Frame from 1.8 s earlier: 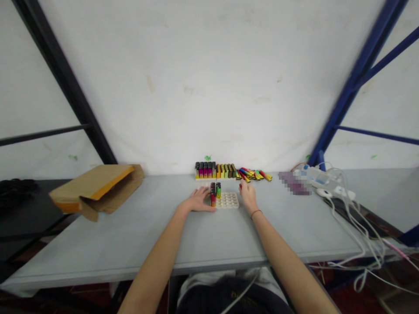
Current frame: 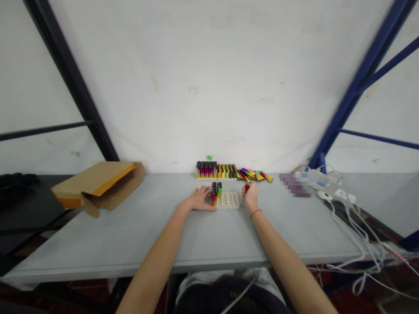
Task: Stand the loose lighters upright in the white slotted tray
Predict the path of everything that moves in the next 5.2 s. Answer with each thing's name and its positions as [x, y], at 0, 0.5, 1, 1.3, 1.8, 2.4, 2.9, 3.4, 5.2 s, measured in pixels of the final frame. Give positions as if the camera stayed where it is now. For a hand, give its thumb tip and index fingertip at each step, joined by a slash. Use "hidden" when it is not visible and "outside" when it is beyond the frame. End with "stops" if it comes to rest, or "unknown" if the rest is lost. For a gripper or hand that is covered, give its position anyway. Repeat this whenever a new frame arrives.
red and yellow lighter: [239, 186] [235, 185] [221, 194] stops
red and yellow lighter: hidden hidden hidden hidden hidden [260, 184] [241, 187] stops

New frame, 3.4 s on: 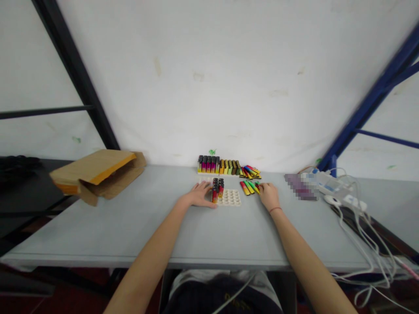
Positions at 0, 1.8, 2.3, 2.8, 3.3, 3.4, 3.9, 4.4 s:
red and yellow lighter: [259, 186] hidden hidden [261, 190] [228, 188] [225, 191] [221, 194] [220, 194]

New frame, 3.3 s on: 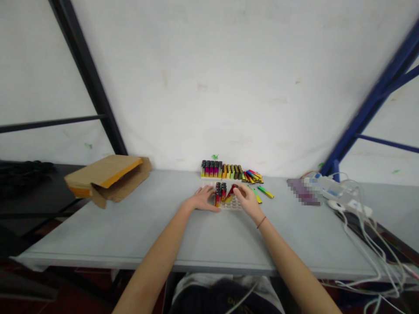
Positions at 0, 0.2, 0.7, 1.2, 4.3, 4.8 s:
red and yellow lighter: [231, 192] [228, 195] [224, 198] stops
green and yellow lighter: [266, 192] [266, 192] [266, 192] [266, 192] [249, 189] [227, 200]
right hand: [234, 188]/[232, 186] [231, 194]/[229, 190] [229, 196]/[226, 194] [245, 191]/[239, 183] [251, 183]/[249, 189] [230, 197]/[228, 193]

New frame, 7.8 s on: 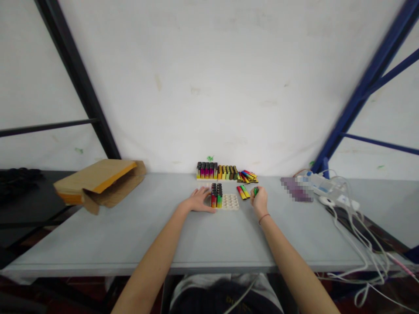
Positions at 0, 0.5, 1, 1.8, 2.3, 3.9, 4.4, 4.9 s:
green and yellow lighter: [245, 191] [245, 191] [245, 191] [245, 191] [246, 191] hidden [252, 191] [255, 191]

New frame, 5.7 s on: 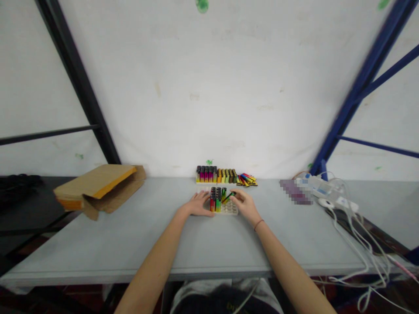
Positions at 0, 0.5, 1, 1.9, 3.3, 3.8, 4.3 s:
red and yellow lighter: [241, 195] [241, 195] [241, 195] [244, 191] hidden hidden [250, 195]
right hand: [231, 197]/[229, 192] [227, 197]/[225, 193] [229, 200]/[223, 189] [245, 197]/[243, 194] unknown

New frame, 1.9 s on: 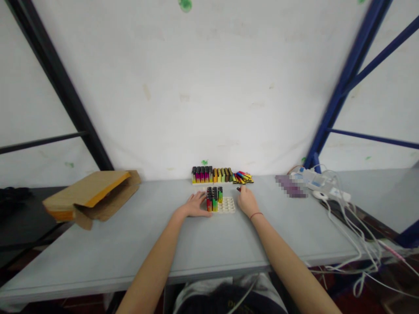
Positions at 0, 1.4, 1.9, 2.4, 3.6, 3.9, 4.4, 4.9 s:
red and yellow lighter: [240, 189] hidden hidden [246, 193] [221, 201] stops
bunch of multicolored lighters: [244, 176] [244, 176] [244, 176] [244, 176] [244, 176] [244, 176] [244, 177] [250, 188]

